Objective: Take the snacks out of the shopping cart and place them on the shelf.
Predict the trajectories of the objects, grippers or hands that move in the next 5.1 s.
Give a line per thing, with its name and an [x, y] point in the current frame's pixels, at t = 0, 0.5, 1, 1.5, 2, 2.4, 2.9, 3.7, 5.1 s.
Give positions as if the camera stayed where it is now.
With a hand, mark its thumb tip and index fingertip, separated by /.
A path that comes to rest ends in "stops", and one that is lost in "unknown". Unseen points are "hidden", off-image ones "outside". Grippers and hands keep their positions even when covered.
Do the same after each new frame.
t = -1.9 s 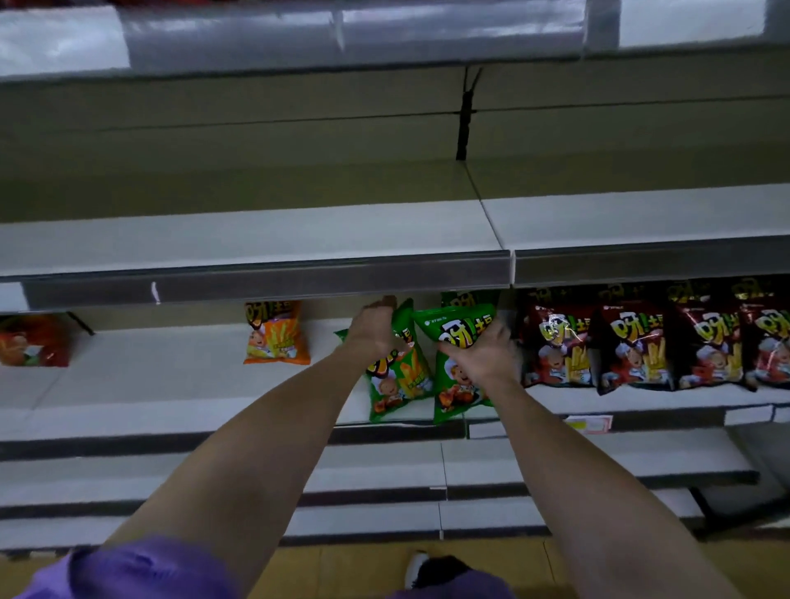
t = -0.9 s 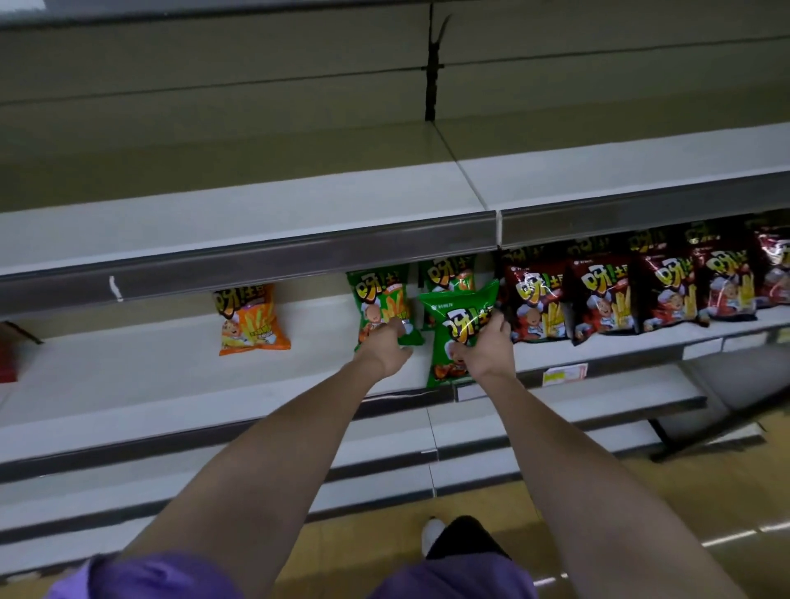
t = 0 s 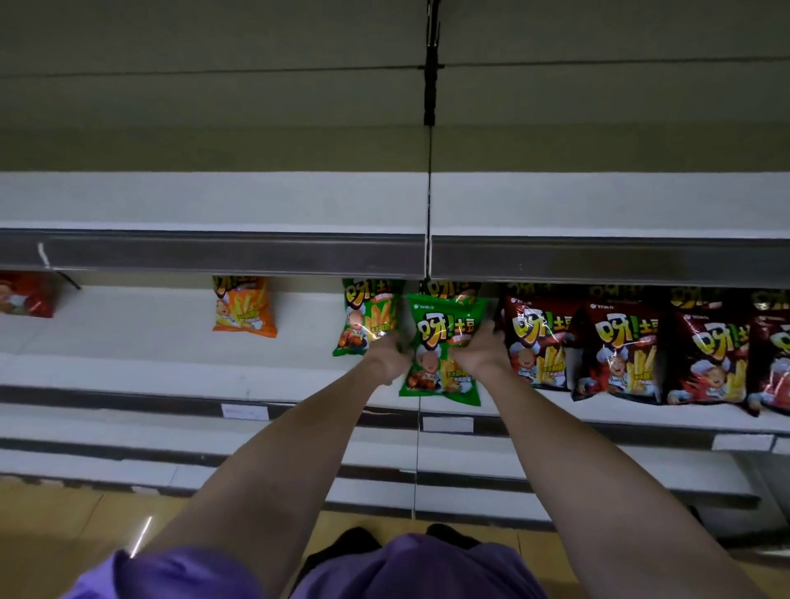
green snack bag: [369, 315] [372, 311] [381, 303] [381, 313] [376, 297] stops
left hand: [414, 351]/[404, 342] [361, 331]/[349, 327] [366, 315]/[360, 302] [360, 319]/[358, 325] [493, 373]/[490, 387] [759, 578]/[741, 590] outside outside outside
right hand: [449, 350]/[484, 324] [394, 338]/[395, 323] [370, 335]/[396, 317] [389, 341]/[398, 325] [536, 401]/[534, 400] outside outside outside outside

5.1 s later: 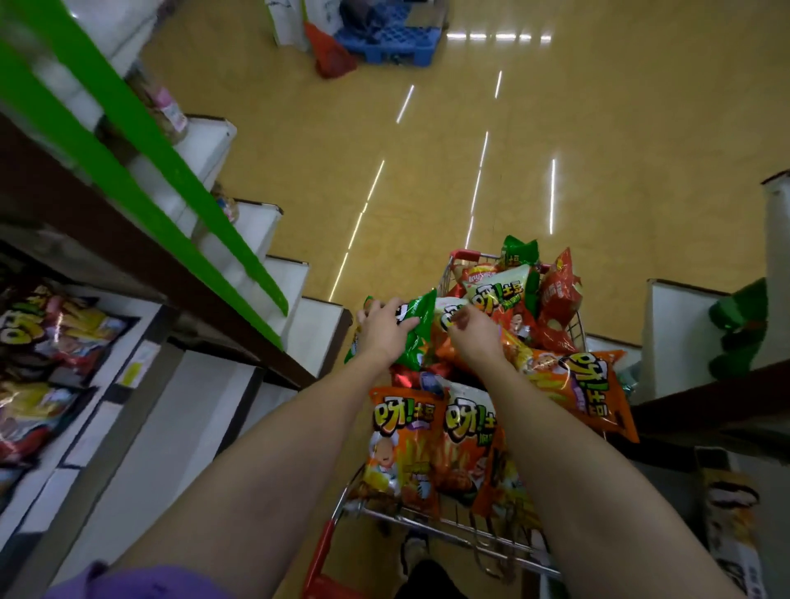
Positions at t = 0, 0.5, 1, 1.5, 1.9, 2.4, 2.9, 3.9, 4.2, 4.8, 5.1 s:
green snack bag: [401, 329] [195, 428] outside outside outside outside outside outside outside hidden hidden
left hand: [414, 315]/[402, 303] [105, 423]/[133, 422] outside outside outside outside outside outside outside [278, 381]/[281, 384] [346, 333]/[347, 339]
right hand: [454, 325]/[456, 319] [136, 471]/[189, 414] outside outside outside outside outside outside [74, 597]/[82, 588] [311, 407]/[321, 399] [375, 361]/[380, 361]

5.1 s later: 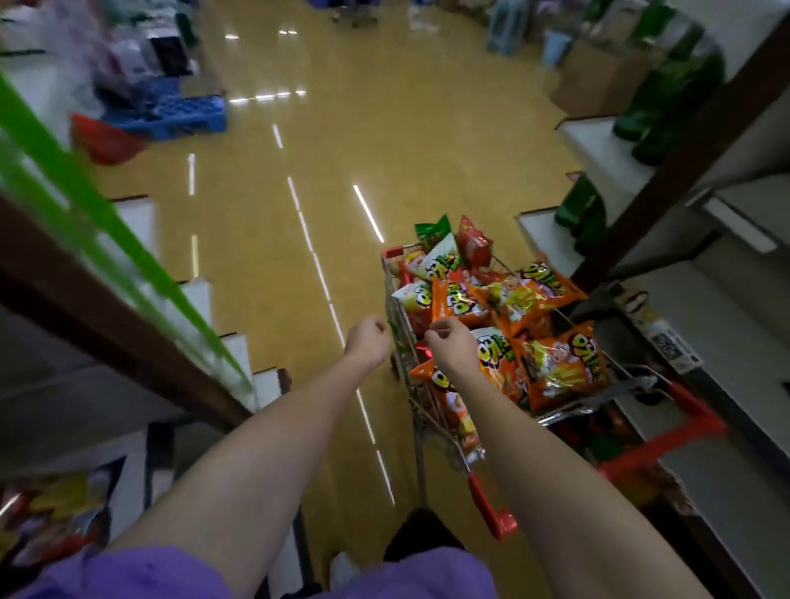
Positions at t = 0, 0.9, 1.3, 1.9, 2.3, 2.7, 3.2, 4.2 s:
green snack bag: [432, 232] [432, 232] [448, 235] [451, 214] [488, 202] [560, 269] [696, 481] hidden
left hand: [386, 329]/[387, 335] [425, 233]/[425, 233] [444, 224]/[452, 220] [461, 201]/[461, 197] [519, 188]/[532, 183] [630, 250]/[622, 246] [748, 462]/[730, 456] unknown
right hand: [431, 329]/[431, 330] [453, 244]/[460, 244] [462, 234]/[473, 237] [470, 237]/[475, 241] [502, 222]/[516, 234] [595, 263]/[604, 286] [758, 530]/[729, 530] unknown

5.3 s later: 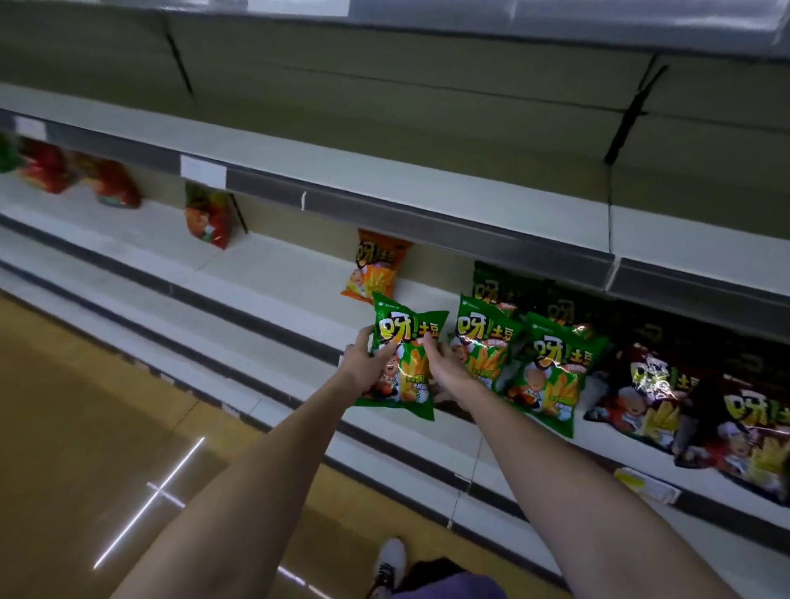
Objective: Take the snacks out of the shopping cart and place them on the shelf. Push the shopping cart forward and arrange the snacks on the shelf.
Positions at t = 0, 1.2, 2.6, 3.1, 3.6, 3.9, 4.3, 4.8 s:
green snack bag: [404, 356] [414, 279] [408, 290] hidden hidden hidden hidden hidden
left hand: [398, 341]/[380, 331] [416, 294]/[415, 285] [553, 547]/[537, 556] outside unknown
right hand: [425, 326]/[432, 339] [421, 304]/[447, 294] outside outside unknown

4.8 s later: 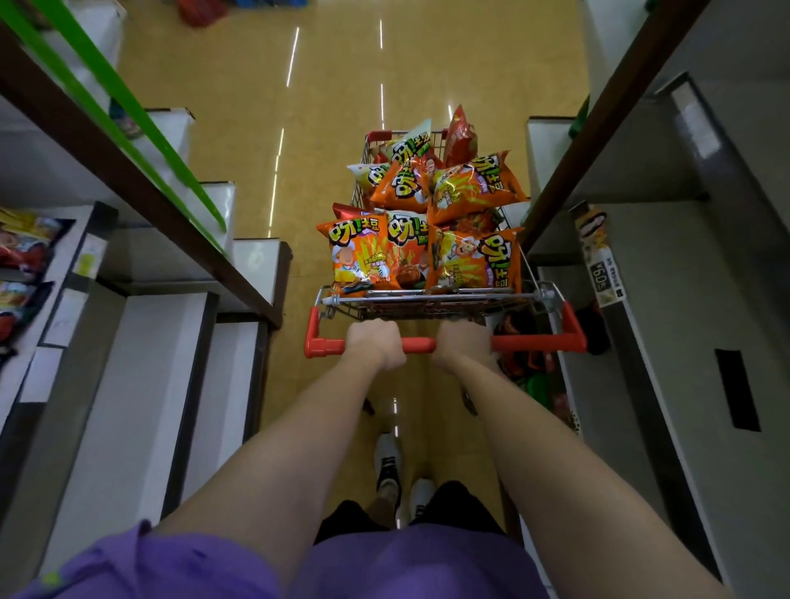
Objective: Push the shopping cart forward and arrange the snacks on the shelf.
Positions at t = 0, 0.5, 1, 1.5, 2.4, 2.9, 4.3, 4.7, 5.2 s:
shopping cart with red handle: [434, 247] [433, 283] [431, 329] [441, 388] [434, 521] [431, 554] [433, 563] [427, 557] outside
left hand: [395, 351]/[388, 349] [400, 413]/[394, 410] [381, 497]/[374, 488] outside outside outside outside outside outside
right hand: [437, 347]/[444, 349] [446, 409]/[452, 407] [434, 503]/[438, 502] outside outside outside outside outside outside

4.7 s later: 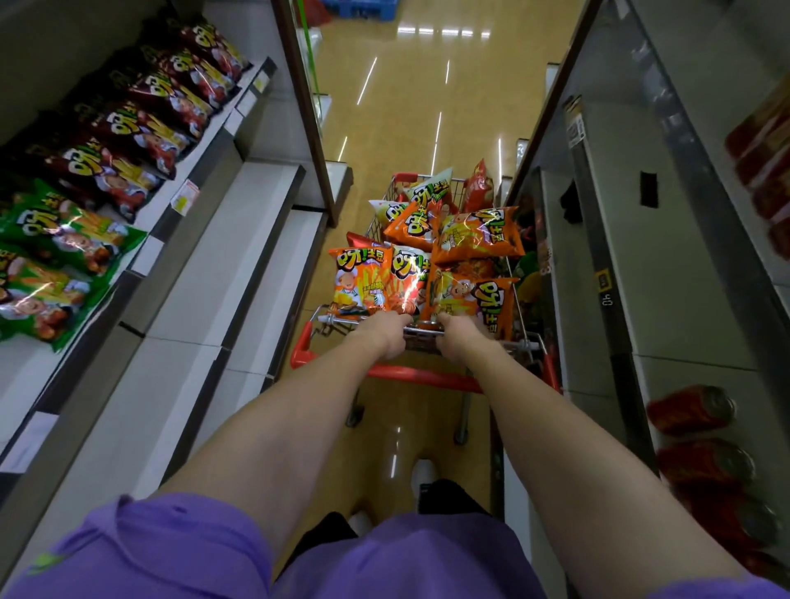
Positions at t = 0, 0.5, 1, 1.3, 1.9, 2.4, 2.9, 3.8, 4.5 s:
shopping cart with red handle: [432, 278] [419, 321] [420, 381] [421, 443] outside outside outside outside outside
left hand: [395, 337]/[410, 316] [379, 373]/[398, 364] [379, 438]/[405, 417] [372, 507]/[383, 487] outside outside outside outside outside
right hand: [444, 336]/[437, 320] [436, 384]/[425, 363] [433, 460]/[425, 430] [437, 526]/[426, 485] outside outside outside outside outside

